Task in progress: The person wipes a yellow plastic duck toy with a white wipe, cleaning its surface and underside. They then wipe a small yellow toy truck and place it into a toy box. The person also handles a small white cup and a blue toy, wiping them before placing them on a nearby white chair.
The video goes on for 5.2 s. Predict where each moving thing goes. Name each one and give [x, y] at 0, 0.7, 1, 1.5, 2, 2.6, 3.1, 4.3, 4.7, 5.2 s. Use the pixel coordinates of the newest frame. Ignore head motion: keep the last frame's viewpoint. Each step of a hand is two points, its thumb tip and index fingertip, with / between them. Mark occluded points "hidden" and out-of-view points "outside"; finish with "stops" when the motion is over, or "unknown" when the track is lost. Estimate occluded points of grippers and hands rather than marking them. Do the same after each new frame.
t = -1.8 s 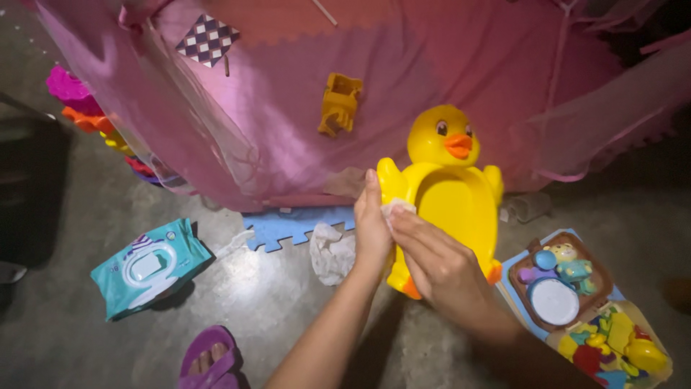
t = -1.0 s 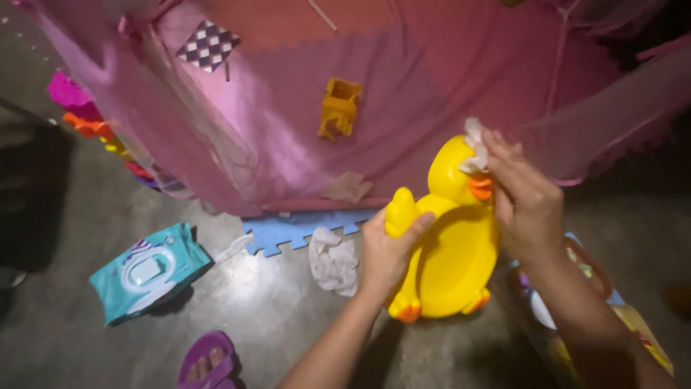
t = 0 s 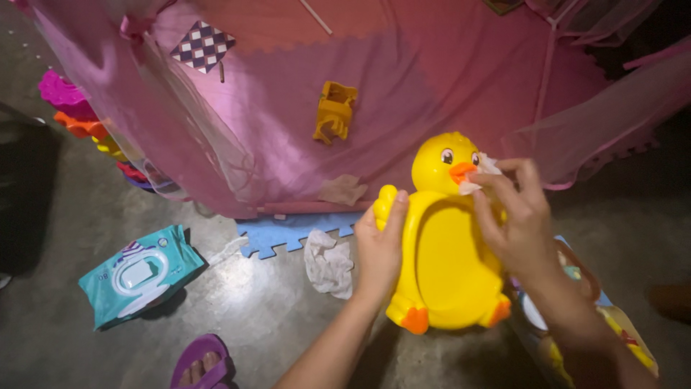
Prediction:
yellow duck-shaped tub: [449, 243] [449, 232] [448, 238] [445, 238] [452, 238] [432, 233] [432, 209] [465, 157] [452, 140] [460, 143]
white wet wipe: [480, 173] [498, 181] [490, 186] [468, 201] [482, 183] [431, 204] [423, 281] [449, 237] [426, 223] [425, 237]
left hand: [406, 198]/[415, 211] [427, 204]/[428, 218] [432, 208]/[432, 215] [418, 201]/[419, 215] [413, 195]/[422, 208] [405, 192]/[410, 207] [376, 162]/[388, 187] [407, 139]/[418, 164] [414, 138]/[421, 162] [411, 137]/[423, 160]
right hand: [483, 192]/[476, 178] [491, 181]/[494, 175] [482, 188]/[494, 189] [484, 194]/[494, 179] [482, 182]/[485, 174] [446, 214]/[431, 194] [433, 280]/[418, 274] [452, 244]/[447, 231] [430, 233]/[434, 227] [431, 240]/[436, 237]

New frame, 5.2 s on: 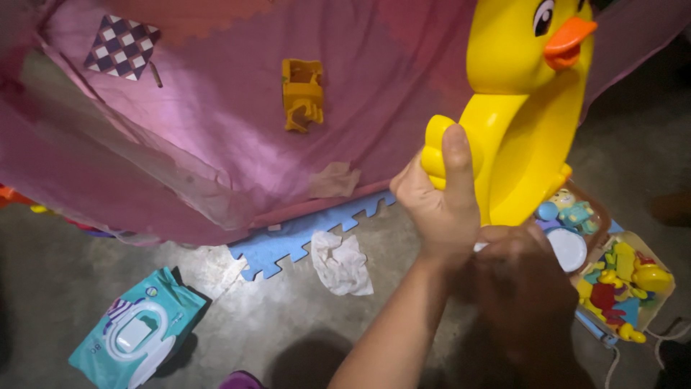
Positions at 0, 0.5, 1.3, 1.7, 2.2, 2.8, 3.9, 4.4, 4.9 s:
yellow duck-shaped tub: [521, 130] [516, 149] [504, 174] [536, 172] [560, 196] [547, 191] [508, 175] [462, 164] [492, 212]
white wet wipe: [480, 247] [553, 110] [564, 162] [585, 147] hidden hidden [622, 217] [502, 282] hidden
left hand: [452, 134]/[465, 157] [432, 123]/[451, 154] [409, 150]/[440, 170] [435, 153]/[466, 172] [466, 117]/[486, 134] [470, 104]/[492, 119] [413, 137]/[438, 143] [390, 142]/[413, 141] [440, 160]/[446, 184]
right hand: [487, 249]/[497, 247] [569, 153]/[566, 126] [571, 180]/[588, 157] [550, 173]/[556, 153] [548, 310]/[542, 292] [627, 228]/[570, 181] [613, 243]/[600, 218] [503, 290]/[499, 283] [631, 286]/[634, 296]

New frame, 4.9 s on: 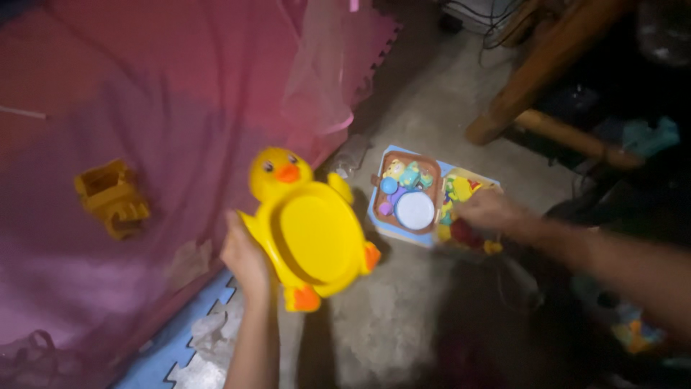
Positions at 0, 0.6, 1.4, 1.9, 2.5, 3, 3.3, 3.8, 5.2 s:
yellow duck-shaped tub: [311, 229] [406, 201] [391, 204] [405, 199] [412, 195] [394, 202] [393, 207] [405, 204] [417, 206]
white wet wipe: hidden hidden hidden [434, 196] hidden hidden hidden [439, 217] [476, 219]
medium yellow rubber duck: [462, 189] [466, 159] [360, 206] [379, 202] [386, 198] [365, 206] [361, 209] [374, 206] [385, 208]
small yellow duckling: hidden hidden [456, 206] [415, 194] [415, 179] [380, 196] [376, 200] [389, 195] [399, 202]
small yellow duckling: hidden hidden [493, 182] [493, 182] [493, 182] [493, 182] [496, 187] [429, 205] [413, 216]
small yellow duckling: [491, 247] [491, 247] [491, 247] [491, 247] [491, 247] [491, 247] [491, 247] [491, 247] [405, 217]
left hand: [234, 214]/[259, 227] [331, 198]/[345, 207] [306, 198]/[327, 205] [326, 192]/[348, 200] [334, 186]/[356, 200] [313, 193]/[333, 202] [311, 197]/[332, 203] [322, 195]/[342, 203] [337, 193]/[355, 202]
right hand: [460, 218]/[467, 223] [454, 175]/[461, 168] [457, 219]/[455, 200] [416, 202]/[409, 186] [419, 182]/[414, 172] [489, 177]/[485, 174] [488, 200]/[492, 189] [418, 224]/[419, 207] [451, 217]/[455, 205]

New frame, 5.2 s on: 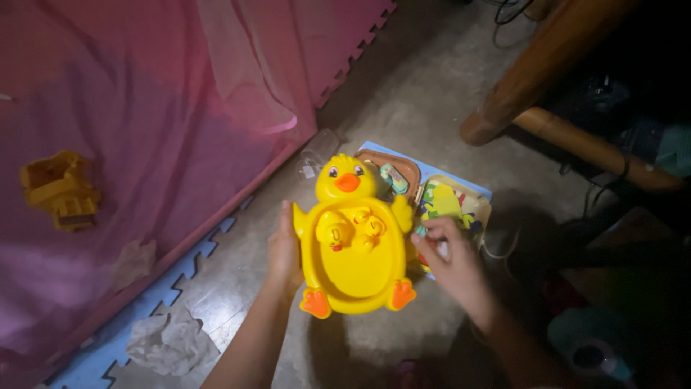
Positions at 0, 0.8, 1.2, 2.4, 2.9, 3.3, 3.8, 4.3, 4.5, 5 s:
yellow duck-shaped tub: [354, 243] [449, 223] [445, 221] outside stops
white wet wipe: [441, 250] hidden hidden [229, 260] [165, 243] [149, 158] [85, 159] [209, 198] [261, 206] [396, 225]
yellow Pooh toy truck: [62, 189] [62, 189] [62, 189] [62, 189] [67, 175] [116, 159] [222, 162] [211, 179] [213, 171] [313, 163]
medium yellow rubber duck: [334, 230] [442, 209] [443, 206] hidden hidden hidden [128, 282] hidden hidden hidden
small yellow duckling: [360, 217] [465, 210] [464, 207] hidden hidden hidden hidden hidden hidden hidden
small yellow duckling: [364, 243] [463, 231] [461, 226] hidden hidden hidden hidden hidden hidden hidden
small yellow duckling: [374, 228] [482, 225] [481, 218] hidden hidden hidden hidden hidden hidden hidden
left hand: [286, 205]/[312, 213] [412, 236]/[408, 224] [404, 231]/[399, 218] [132, 280]/[93, 255] [74, 201]/[8, 169] [99, 182]/[89, 164] [150, 183]/[187, 150] [139, 212]/[184, 178] [166, 209]/[191, 181] [258, 224]/[252, 193]
right hand: [412, 244]/[419, 229] [493, 255]/[489, 237] [495, 255]/[482, 232] [222, 259]/[207, 245] [164, 239]/[152, 224] [161, 166]/[161, 146] [99, 173]/[78, 150] [216, 232]/[206, 217] [281, 249]/[279, 221] [372, 216]/[383, 194]

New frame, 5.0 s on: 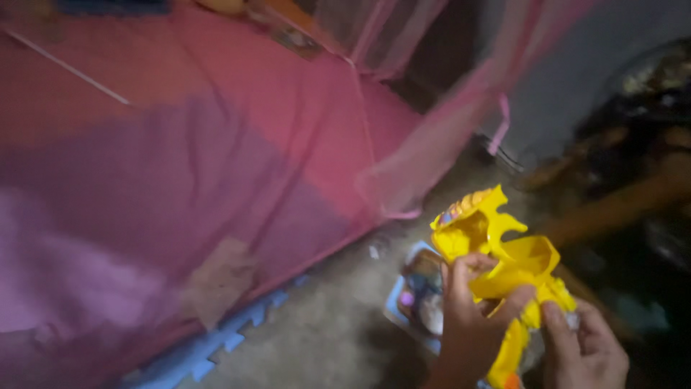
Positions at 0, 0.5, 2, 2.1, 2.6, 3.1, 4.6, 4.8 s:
white wet wipe: [571, 319] [587, 364] [510, 301] [543, 304] [519, 317] [592, 321] [517, 266] [505, 289]
yellow Pooh toy truck: [499, 255] [547, 288] [483, 267] [481, 266] [484, 283] [513, 279] [484, 291] [472, 281]
left hand: [521, 293]/[484, 267] [579, 339]/[537, 265] [442, 249]/[490, 238] [439, 247]/[486, 234] [468, 250]/[480, 251] [560, 323]/[525, 273] [468, 274]/[473, 273] [444, 265]/[453, 268]
right hand: [549, 307]/[552, 293] [602, 332]/[572, 313] [523, 316]/[515, 297] [551, 313]/[551, 294] [508, 315]/[513, 310] [635, 298]/[606, 298] [531, 291]/[528, 270] [508, 314]/[512, 307]

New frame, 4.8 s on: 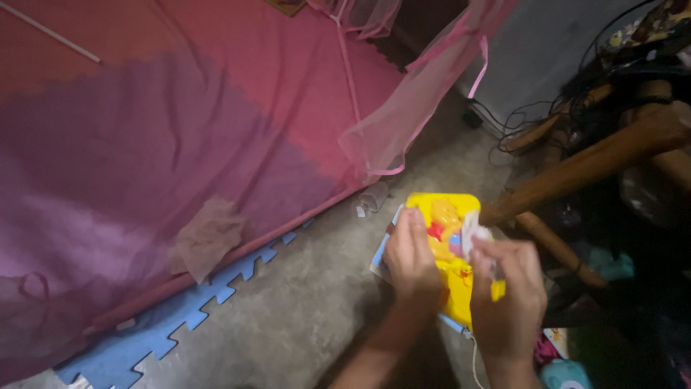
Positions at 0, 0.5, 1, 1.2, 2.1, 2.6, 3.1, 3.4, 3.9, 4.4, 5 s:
white wet wipe: [474, 233] [438, 220] [488, 203] [479, 204] [524, 228] [470, 237] [416, 246] [463, 252] hidden hidden [535, 198]
yellow Pooh toy truck: [447, 232] [444, 224] [451, 238] [449, 242] [434, 237] [448, 221] [425, 213] [432, 215] [434, 219] [435, 204] [451, 184]
left hand: [418, 215]/[428, 219] [417, 225]/[433, 212] [388, 209]/[437, 215] [386, 208]/[437, 218] [363, 207]/[404, 212] [360, 201]/[394, 228] [350, 206]/[371, 221] [356, 201]/[378, 222] [370, 195]/[386, 196] [399, 192]/[445, 197] [402, 165]/[428, 138]
right hand: [477, 256]/[480, 249] [456, 238]/[448, 223] [499, 234]/[484, 209] [488, 244]/[472, 214] [524, 255]/[514, 245] [406, 280]/[425, 250] [443, 273]/[443, 255] [466, 260]/[496, 245] [403, 269]/[408, 245] [414, 282]/[412, 246] [554, 219]/[546, 192]

